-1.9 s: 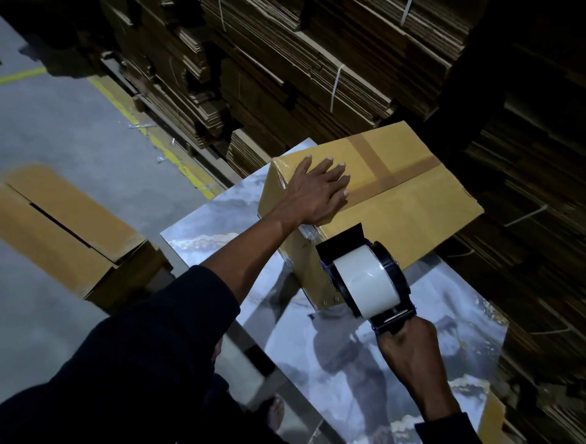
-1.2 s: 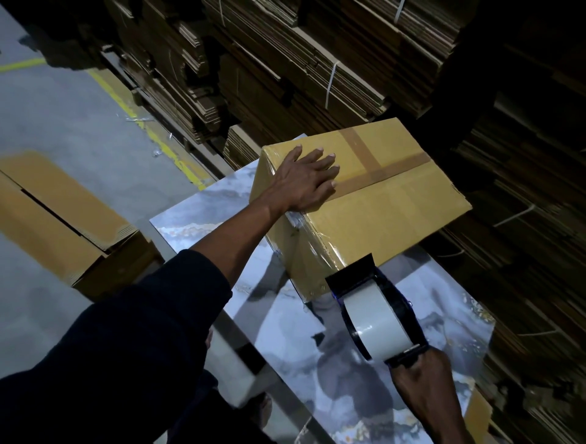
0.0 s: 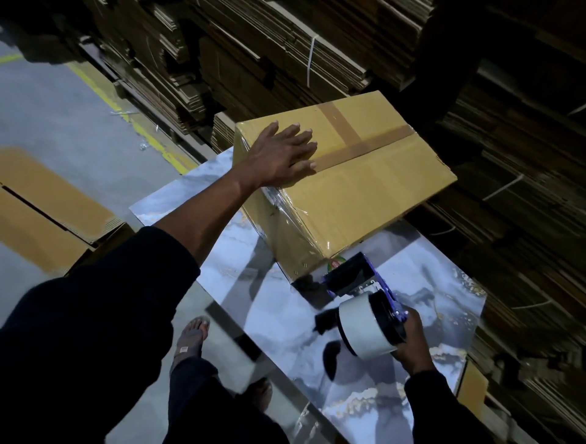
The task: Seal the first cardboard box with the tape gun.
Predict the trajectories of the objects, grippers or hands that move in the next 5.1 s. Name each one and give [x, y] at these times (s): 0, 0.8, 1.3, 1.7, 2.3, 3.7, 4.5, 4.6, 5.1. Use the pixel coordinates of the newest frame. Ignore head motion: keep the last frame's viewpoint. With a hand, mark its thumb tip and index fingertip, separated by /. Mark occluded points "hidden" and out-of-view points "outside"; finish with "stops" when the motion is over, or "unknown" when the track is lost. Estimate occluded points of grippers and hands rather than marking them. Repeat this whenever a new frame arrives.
taped cardboard box: [336, 178] [345, 182] stops
blue tape gun: [366, 313] [360, 307] [363, 301] [353, 295] [352, 292] [360, 278] [404, 264] [412, 270] [418, 231]
left hand: [313, 163]/[313, 144] [364, 222]/[363, 195] [366, 222]/[366, 196] [364, 221]/[365, 194] [363, 221]/[369, 196] [364, 220]/[370, 194] [363, 220]/[370, 195] [362, 217]/[365, 196] [353, 210]/[351, 202]
right hand: [374, 326]/[373, 319] [367, 312]/[366, 304] [376, 309]/[381, 307] [371, 300]/[375, 306] [386, 292]/[384, 295] [356, 301]/[357, 301] [378, 292]/[390, 299] [381, 296]/[395, 304] [375, 263]/[395, 277]

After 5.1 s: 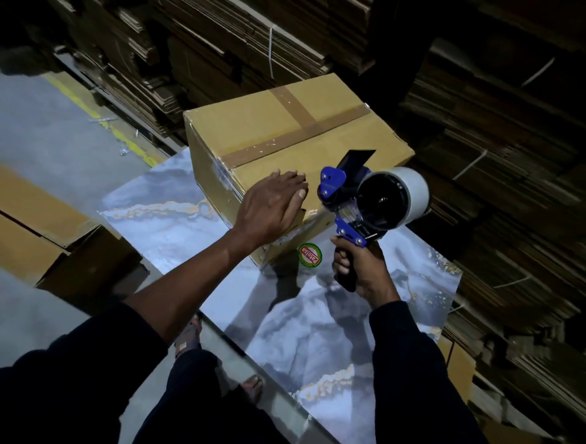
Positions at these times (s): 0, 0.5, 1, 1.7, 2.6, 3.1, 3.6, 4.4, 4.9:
taped cardboard box: [291, 163] [289, 163] [281, 162] [286, 148] [287, 150] [283, 156] [293, 155] [290, 162] [295, 195]
blue tape gun: [368, 206] [350, 134] [348, 135] [329, 133] [331, 138] [330, 129] [341, 132] [409, 103] [436, 97]
left hand: [299, 188]/[302, 182] [303, 217]/[299, 191] [283, 209]/[239, 190] [220, 142]/[206, 132] [215, 135]/[199, 126] [266, 199]/[243, 173] [278, 221]/[264, 174] [319, 90]/[300, 85] [344, 140]/[329, 130]
right hand: [330, 242]/[347, 253] [319, 181]/[334, 190] [318, 182]/[332, 191] [309, 181]/[325, 186] [309, 183]/[326, 188] [310, 180]/[327, 186] [313, 177]/[328, 185] [366, 141]/[377, 147] [390, 140]/[403, 147]

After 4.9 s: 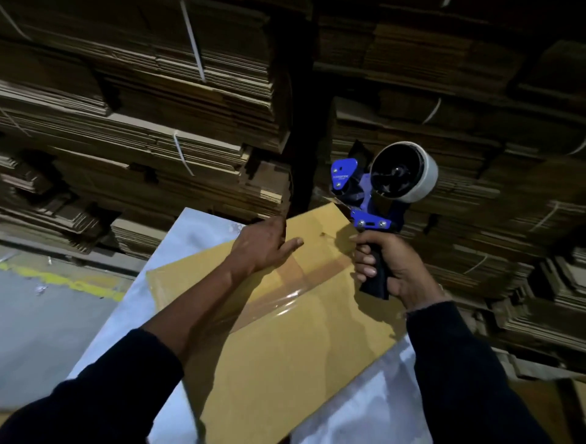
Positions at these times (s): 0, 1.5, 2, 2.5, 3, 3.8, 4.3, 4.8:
taped cardboard box: [275, 316] [296, 336] [298, 336] [296, 339] [295, 343] [291, 341] stops
blue tape gun: [377, 192] [399, 222] [402, 231] [403, 238] [406, 243] [424, 267] [445, 301] [452, 310]
left hand: [300, 239]/[279, 230] [352, 230]/[356, 230] [347, 236]/[355, 241] [362, 245]/[355, 246] [362, 242]/[355, 247] [364, 242]/[358, 240] [366, 243]/[360, 242] [365, 244]/[359, 244]
right hand: [351, 241]/[369, 250] [391, 258]/[403, 264] [390, 268]/[402, 274] [388, 277]/[407, 281] [393, 283]/[411, 283] [416, 315]/[437, 315] [439, 355]/[461, 357] [445, 366]/[470, 369]

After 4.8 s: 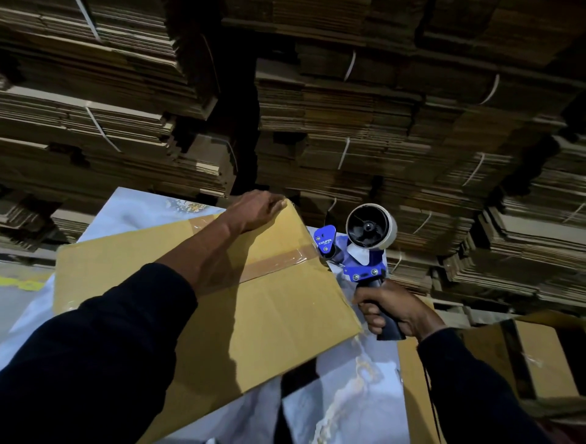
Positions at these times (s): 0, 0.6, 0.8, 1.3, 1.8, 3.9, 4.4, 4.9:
taped cardboard box: [212, 300] [209, 300] [207, 298] [203, 301] [205, 301] hidden hidden [206, 325]
blue tape gun: [359, 251] [368, 265] [368, 265] [368, 266] [382, 291] [405, 377] [389, 393] [376, 384]
left hand: [284, 200]/[283, 202] [285, 197]/[282, 200] [283, 204]/[278, 196] [315, 231]/[307, 239] [314, 228]/[306, 237] unknown
right hand: [355, 303]/[372, 301] [362, 320]/[378, 319] [362, 319]/[378, 319] [359, 320]/[376, 321] [378, 348]/[396, 350] [378, 425]/outside [362, 431]/outside [344, 407]/[361, 429]

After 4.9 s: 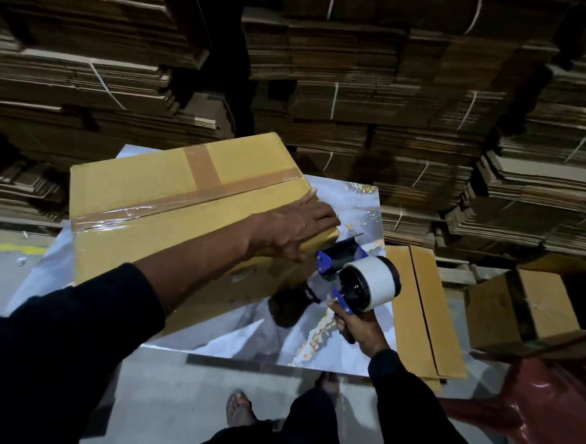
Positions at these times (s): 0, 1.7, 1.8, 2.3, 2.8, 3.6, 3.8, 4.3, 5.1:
taped cardboard box: [201, 227] [196, 223] [197, 223] [195, 223] [195, 223] [193, 223] [193, 224] [190, 223] [198, 217]
blue tape gun: [357, 282] [351, 272] [350, 272] [356, 256] [354, 263] [385, 245] [389, 240] [406, 236] [395, 164]
left hand: [309, 258]/[337, 217] [317, 259]/[331, 216] [318, 259]/[332, 216] [317, 251]/[332, 211] [319, 251]/[332, 210] [328, 235]/[330, 212] [332, 227]/[330, 216] [336, 236]/[325, 229] [320, 189]/[313, 195]
right hand: [329, 302]/[343, 319] [375, 289]/[375, 291] [379, 283]/[382, 283] [351, 290]/[357, 273] [376, 281]/[377, 280] [359, 275]/[374, 283] [357, 271]/[373, 283] [365, 264]/[382, 275] [341, 197]/[360, 209]

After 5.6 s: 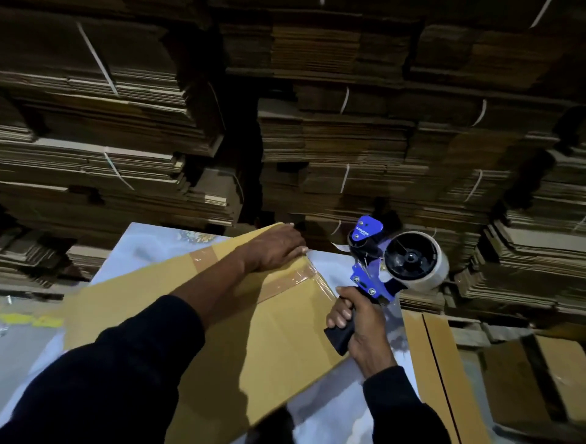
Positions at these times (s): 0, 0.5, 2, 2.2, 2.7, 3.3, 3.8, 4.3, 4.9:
taped cardboard box: [220, 325] [219, 327] [207, 339] [209, 335] [198, 317] [198, 318] [190, 324] [187, 317] [121, 309]
blue tape gun: [390, 265] [392, 270] [382, 256] [389, 254] [382, 310] [366, 333] stops
left hand: [306, 246]/[300, 248] [292, 217]/[280, 228] [319, 350]/[311, 299] [319, 347]/[311, 296] [306, 304]/[289, 264] [307, 306]/[289, 265] [308, 307]/[302, 271] [222, 269]/[209, 240] [125, 262]/[100, 240]
right hand: [334, 292]/[351, 308] [336, 291]/[350, 309] [339, 299]/[358, 314] [357, 295]/[370, 311] [362, 343]/[373, 356] [352, 376]/[359, 373] [314, 332]/[338, 311] [247, 314]/[286, 291] [181, 274]/[212, 242]

